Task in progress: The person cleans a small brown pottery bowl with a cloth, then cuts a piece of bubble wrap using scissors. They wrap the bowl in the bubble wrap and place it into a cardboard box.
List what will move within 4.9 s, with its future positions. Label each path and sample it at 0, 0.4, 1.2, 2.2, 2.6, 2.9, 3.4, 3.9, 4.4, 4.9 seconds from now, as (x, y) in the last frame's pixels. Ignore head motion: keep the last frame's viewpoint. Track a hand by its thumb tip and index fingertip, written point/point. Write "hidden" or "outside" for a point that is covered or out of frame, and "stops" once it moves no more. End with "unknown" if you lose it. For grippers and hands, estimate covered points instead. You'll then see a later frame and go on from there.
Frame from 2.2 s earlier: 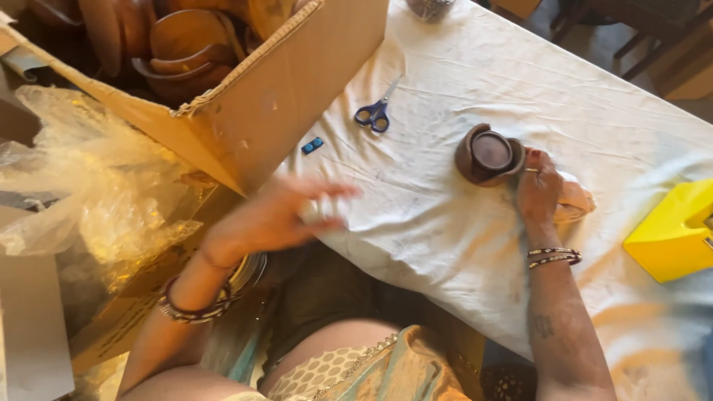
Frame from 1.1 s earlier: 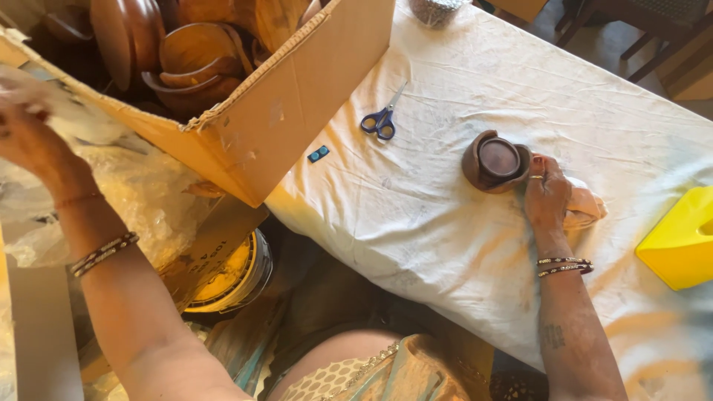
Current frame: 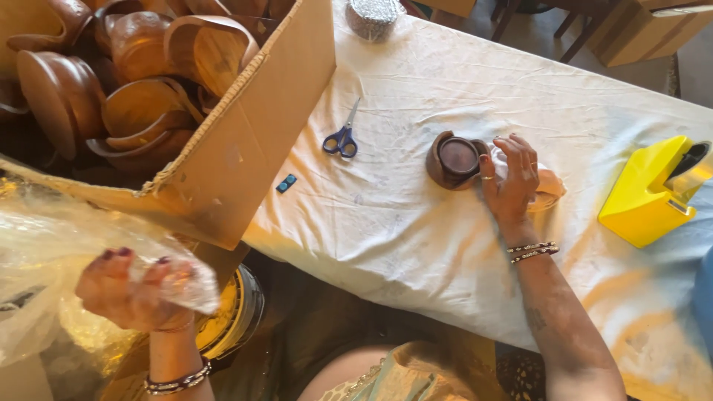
small dark brown bowl: (457, 160) (457, 160) (457, 160) (457, 160) (453, 145) (451, 144) (448, 141) (478, 155) (526, 158) (580, 160)
pale pink cleaning cloth: (540, 185) (531, 178) (531, 178) (531, 178) (531, 178) (531, 178) (581, 158) (611, 186) stops
clear bubble wrap sheet: (95, 245) (163, 254) (235, 247) (469, 102) (469, 100) (480, 97) (418, 78) (451, 103) (473, 112) (481, 140)
left hand: (179, 259)/(155, 259) (282, 261)/(267, 266) (184, 259)/(153, 235) (476, 189)/(482, 129) (462, 172)/(458, 114) (459, 150)/(484, 115) (430, 105)/(406, 72) (446, 138)/(445, 115) (445, 150)/(466, 126) (468, 161)/(483, 149)
right hand: (485, 154)/(496, 142) (308, 289)/(292, 242) (352, 254)/(345, 248) (544, 156)/(534, 152) (538, 155)/(528, 150) (492, 173)/(485, 166) (570, 170)/(584, 152) (465, 188)/(495, 145) (496, 167)/(518, 138) (505, 171)/(497, 153)

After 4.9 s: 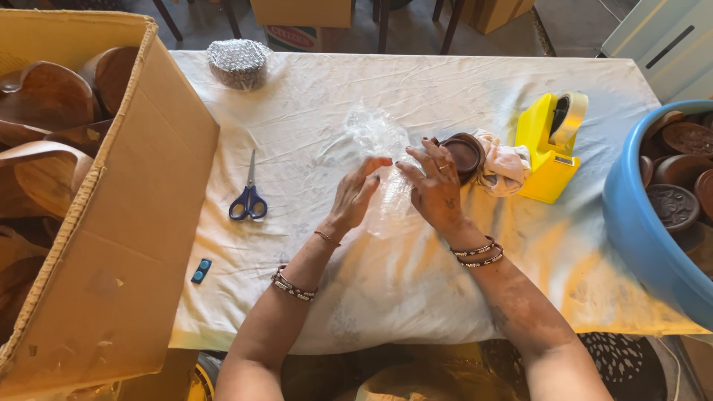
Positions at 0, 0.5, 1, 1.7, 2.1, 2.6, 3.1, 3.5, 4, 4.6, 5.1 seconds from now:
clear bubble wrap sheet: (381, 156) (319, 120) (352, 134) (351, 160) (376, 156) (390, 149) (383, 156) (372, 159) (380, 160) (369, 155) (354, 139)
left hand: (377, 179)/(388, 162) (358, 159)/(350, 155) (394, 180)/(394, 161) (318, 146)/(316, 134) (349, 154)/(344, 157) (379, 176)/(394, 167) (354, 163)/(359, 154) (334, 155)/(321, 132) (357, 161)/(360, 149) (334, 155)/(315, 131) (389, 178)/(388, 171)
right hand: (415, 176)/(400, 163) (402, 173)/(404, 162) (413, 168)/(411, 164) (410, 173)/(413, 165) (411, 165)/(419, 161) (408, 173)/(416, 152) (403, 182)/(414, 181) (406, 178)/(406, 171) (396, 187)/(401, 181) (423, 173)/(415, 159) (406, 174)/(407, 165)

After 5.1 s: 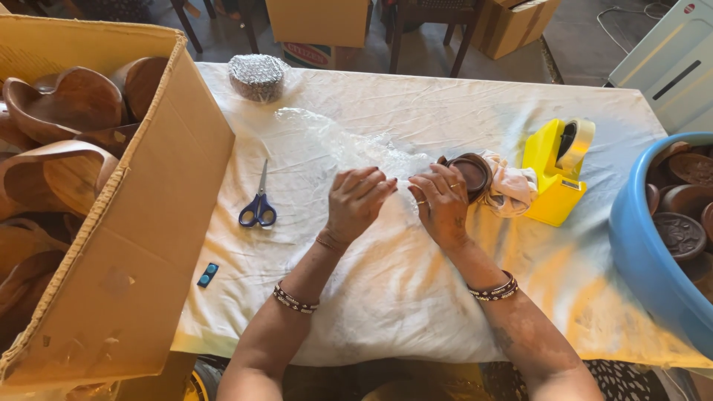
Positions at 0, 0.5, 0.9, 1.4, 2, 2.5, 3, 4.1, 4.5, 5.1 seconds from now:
clear bubble wrap sheet: (362, 150) (357, 154) (354, 152) (355, 156) (358, 157) (369, 157) (374, 163) (360, 172) (344, 174) (360, 173)
left hand: (394, 190)/(393, 182) (405, 199)/(412, 187) (382, 178)/(386, 167) (404, 197)/(409, 175) (399, 193)/(400, 176) (377, 182)/(377, 181) (398, 195)/(411, 176) (391, 194)/(395, 185) (395, 196)/(398, 189) (394, 194)/(397, 177)

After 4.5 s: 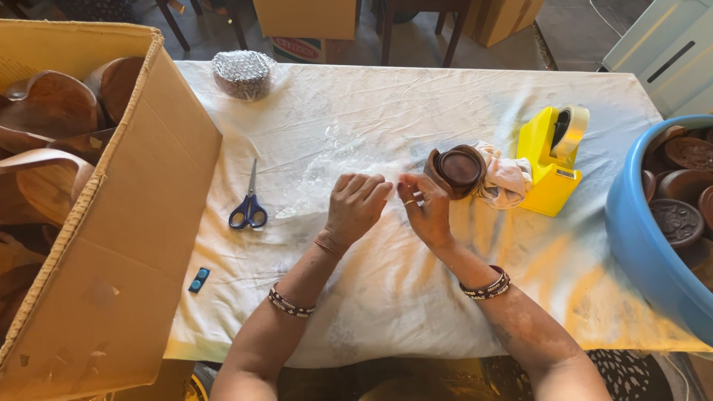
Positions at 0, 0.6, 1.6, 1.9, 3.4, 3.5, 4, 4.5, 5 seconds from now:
clear bubble wrap sheet: (334, 173) (350, 171) (381, 171) (337, 169) (316, 189) stops
left hand: (386, 193)/(389, 186) (385, 191)/(388, 174) (349, 181)/(345, 142) (382, 199)/(396, 173) (394, 193)/(391, 170) (396, 197)/(390, 171) (396, 191)/(389, 169) (380, 181)/(373, 170) (375, 192)/(375, 168)
right hand: (400, 183)/(399, 177) (406, 186)/(401, 172) (440, 175)/(435, 162) (409, 195)/(399, 184) (406, 189)/(402, 175) (406, 188)/(401, 174) (403, 184)/(405, 173) (395, 187)/(409, 160) (387, 193)/(390, 179)

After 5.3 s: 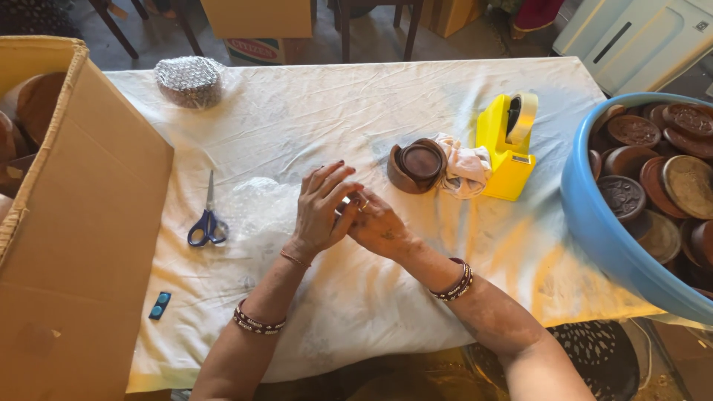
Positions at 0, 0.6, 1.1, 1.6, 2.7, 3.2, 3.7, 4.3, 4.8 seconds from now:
clear bubble wrap sheet: (271, 207) (274, 201) (285, 184) (285, 185) (287, 185) (283, 184) (274, 167) (285, 177) (273, 173)
blue-handled scissors: (208, 216) (208, 216) (208, 216) (208, 216) (208, 216) (204, 236) (252, 200) (369, 178) (350, 202)
left hand: (354, 203)/(357, 185) (364, 213)/(359, 201) (359, 209)/(352, 175) (348, 201)/(342, 188) (358, 203)/(349, 198) (355, 204)/(347, 199) (341, 196)/(340, 187) (310, 169)/(316, 163) (290, 160)/(296, 168)
right hand: (352, 223)/(342, 209) (339, 223)/(332, 215) (357, 190)/(357, 180) (355, 188)/(352, 179) (213, 255)/(210, 233) (218, 253)/(225, 245) (264, 222)/(246, 185) (362, 200)/(358, 184) (358, 227)/(346, 210)

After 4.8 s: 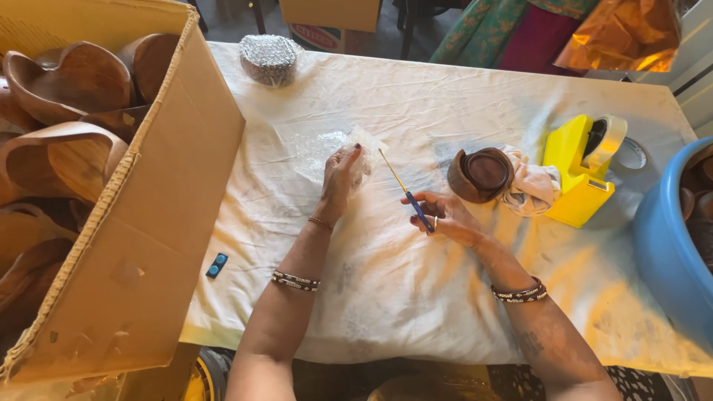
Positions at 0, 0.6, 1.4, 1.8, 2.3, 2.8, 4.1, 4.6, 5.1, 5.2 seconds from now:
left hand: (358, 145)/(362, 154) (357, 147)/(361, 153) (375, 164)/(377, 167) (378, 165)/(380, 169) (375, 164)/(377, 166) (373, 160)/(380, 161) (370, 156)/(371, 161) stops

